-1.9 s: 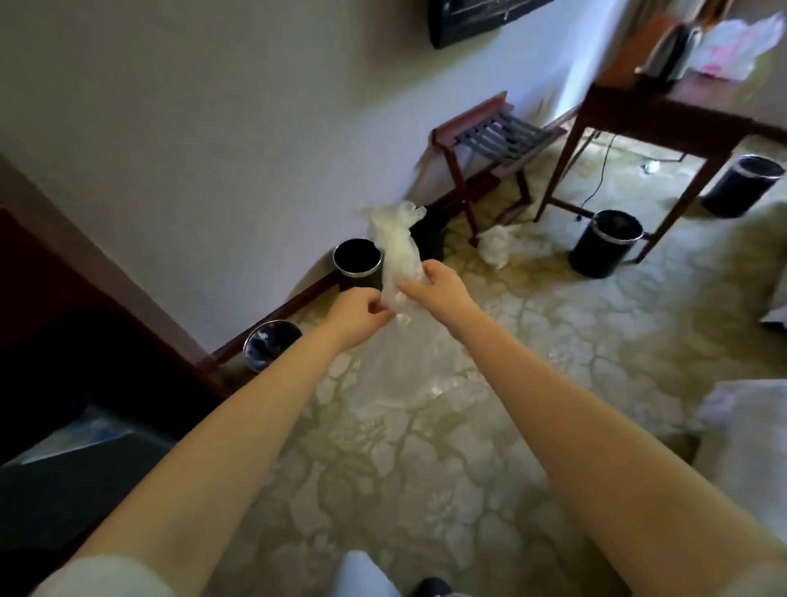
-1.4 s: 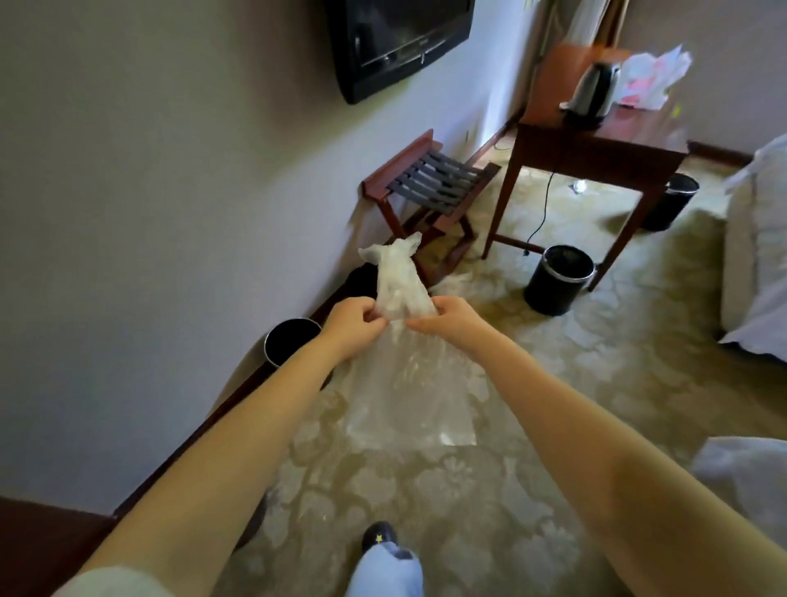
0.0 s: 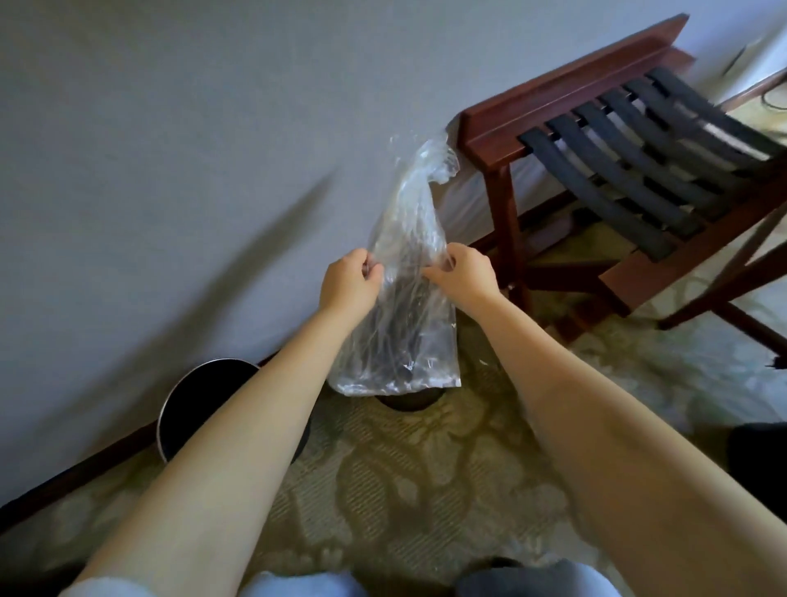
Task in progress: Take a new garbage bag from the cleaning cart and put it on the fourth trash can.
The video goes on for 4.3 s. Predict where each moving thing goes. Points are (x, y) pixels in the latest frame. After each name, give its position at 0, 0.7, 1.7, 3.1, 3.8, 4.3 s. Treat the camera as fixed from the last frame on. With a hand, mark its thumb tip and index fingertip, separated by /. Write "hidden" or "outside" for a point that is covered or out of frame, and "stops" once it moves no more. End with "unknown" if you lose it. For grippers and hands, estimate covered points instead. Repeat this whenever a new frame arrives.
clear plastic bin liner: (403, 295) (410, 304) (422, 317) (402, 330) (403, 332) (400, 356)
left hand: (374, 268)/(371, 278) (404, 316)/(406, 316) (398, 345)/(396, 334) (389, 319)/(385, 320) (372, 327)/(372, 330) (362, 394)/(366, 389)
right hand: (424, 267)/(447, 272) (426, 311)/(435, 315) (416, 328)/(420, 321) (421, 329)/(417, 315) (445, 328)/(441, 327) (455, 391)/(445, 389)

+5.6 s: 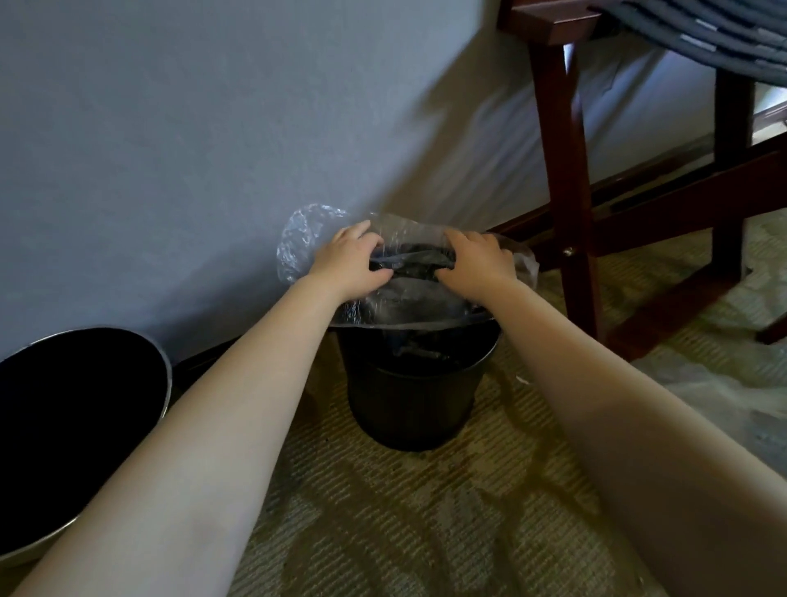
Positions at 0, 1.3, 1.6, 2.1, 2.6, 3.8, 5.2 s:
clear plastic bin liner: (408, 271) (415, 304) (417, 316) (425, 323) (430, 324) (416, 307) (416, 317)
left hand: (391, 268)/(383, 238) (390, 335)/(330, 305) (398, 364)/(342, 321) (416, 393)/(387, 337) (412, 402)/(396, 362) (397, 306)/(400, 304) (510, 348)/(490, 350)
right hand: (437, 267)/(447, 229) (431, 346)/(437, 296) (455, 347)/(455, 349) (463, 364)/(472, 371) (461, 383)/(457, 339) (428, 310)/(419, 308) (455, 248)/(468, 251)

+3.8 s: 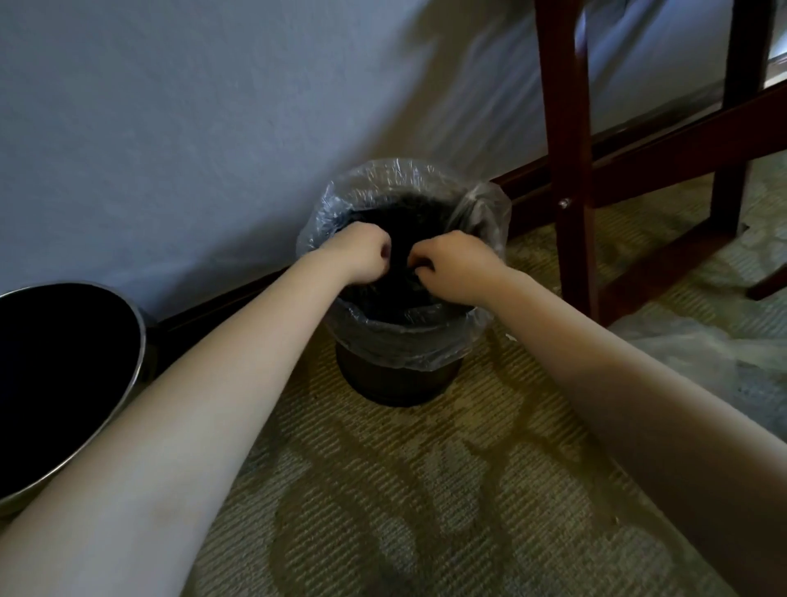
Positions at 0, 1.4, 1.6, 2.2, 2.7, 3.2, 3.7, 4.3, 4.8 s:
clear plastic bin liner: (403, 261) (406, 273) (397, 276) (395, 275) (402, 273) stops
black bin sleeve with chrome rim: (64, 388) (64, 388) (64, 388) (64, 388) (64, 388) (64, 388) (64, 388) (42, 417) outside
left hand: (384, 260)/(387, 259) (500, 302)/(480, 305) (443, 329)/(444, 326) (316, 233)/(299, 240) (344, 267)/(325, 270) (295, 209)/(285, 203) (19, 325)/outside outside outside
right hand: (416, 264)/(407, 262) (445, 198)/(459, 202) (429, 209)/(447, 206) (380, 292)/(383, 296) (371, 348)/(379, 322) (350, 223)/(348, 219) (135, 294)/(152, 276) (163, 376)/(143, 295) (126, 204)/(92, 105)

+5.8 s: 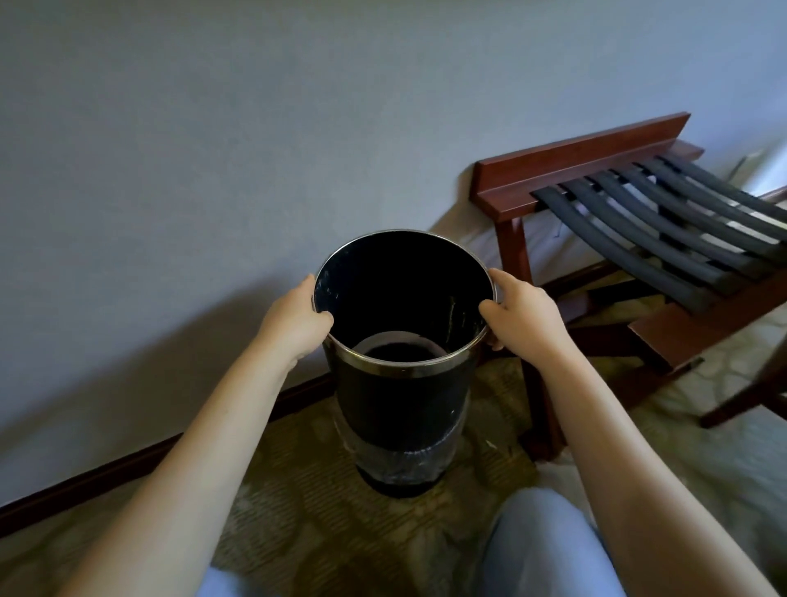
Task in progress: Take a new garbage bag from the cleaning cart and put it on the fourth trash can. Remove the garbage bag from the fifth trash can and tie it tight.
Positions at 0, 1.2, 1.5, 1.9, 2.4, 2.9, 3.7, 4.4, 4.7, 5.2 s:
black bin sleeve with chrome rim: (402, 335) (402, 404) (403, 408) (397, 395) (397, 395) (397, 395) (397, 395) (397, 395) (397, 395) hidden
filled translucent garbage bag: (566, 482) (566, 482) (566, 482) (566, 482) (599, 507) (525, 459) hidden hidden hidden hidden
left hand: (319, 313)/(314, 271) (356, 397)/(341, 363) (382, 407)/(354, 369) (518, 425)/(521, 410) (585, 488)/(578, 494) (518, 430)/(516, 434) outside unknown
right hand: (484, 298)/(481, 266) (459, 399)/(462, 367) (448, 399)/(466, 377) (561, 426)/(565, 412) (606, 516)/(620, 477) (556, 441)/(559, 417) outside unknown

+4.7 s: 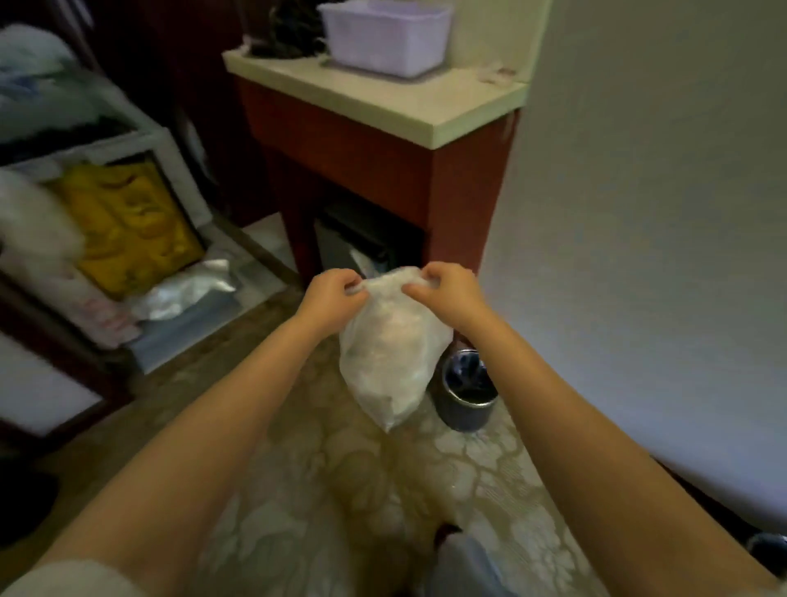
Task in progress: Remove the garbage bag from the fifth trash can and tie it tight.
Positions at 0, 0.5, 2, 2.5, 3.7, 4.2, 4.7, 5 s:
filled translucent garbage bag: (391, 347) (128, 302) outside (24, 165) (20, 164) (20, 164) hidden hidden
left hand: (364, 290)/(360, 299) (75, 254)/(80, 261) outside (12, 173)/(20, 175) outside (9, 144)/(17, 143) (222, 173)/(232, 176) (330, 245)/(340, 250)
right hand: (401, 285)/(414, 282) (106, 235)/(131, 234) outside (31, 169)/(23, 165) outside (32, 136)/(32, 136) (238, 187)/(246, 187) (338, 278)/(341, 277)

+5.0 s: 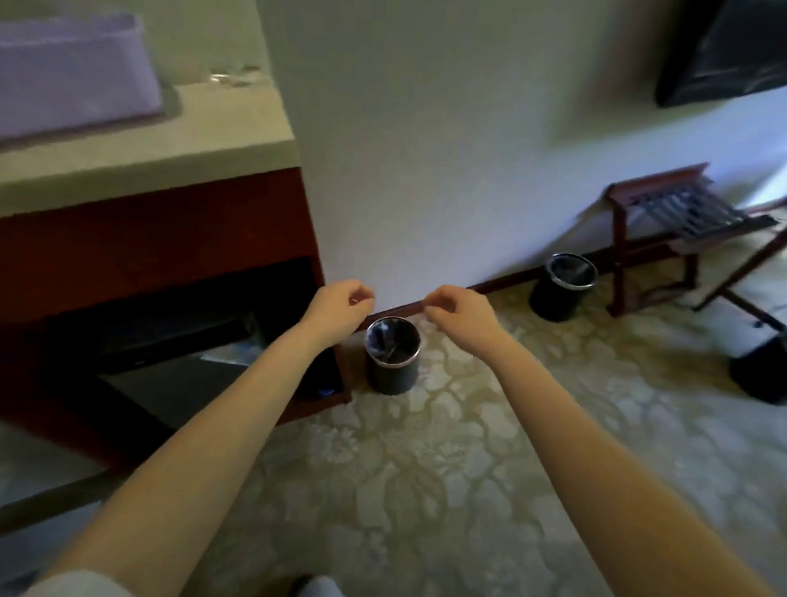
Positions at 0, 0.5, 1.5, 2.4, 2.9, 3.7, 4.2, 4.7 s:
black bin sleeve with chrome rim: (762, 369) (762, 369) (762, 369) (762, 369) (762, 369) (777, 368) (784, 362) outside
left hand: (370, 299)/(373, 297) (596, 241)/(598, 245) outside outside outside outside (786, 336)/outside outside
right hand: (426, 309)/(421, 308) (657, 265)/(652, 265) outside outside outside outside outside outside

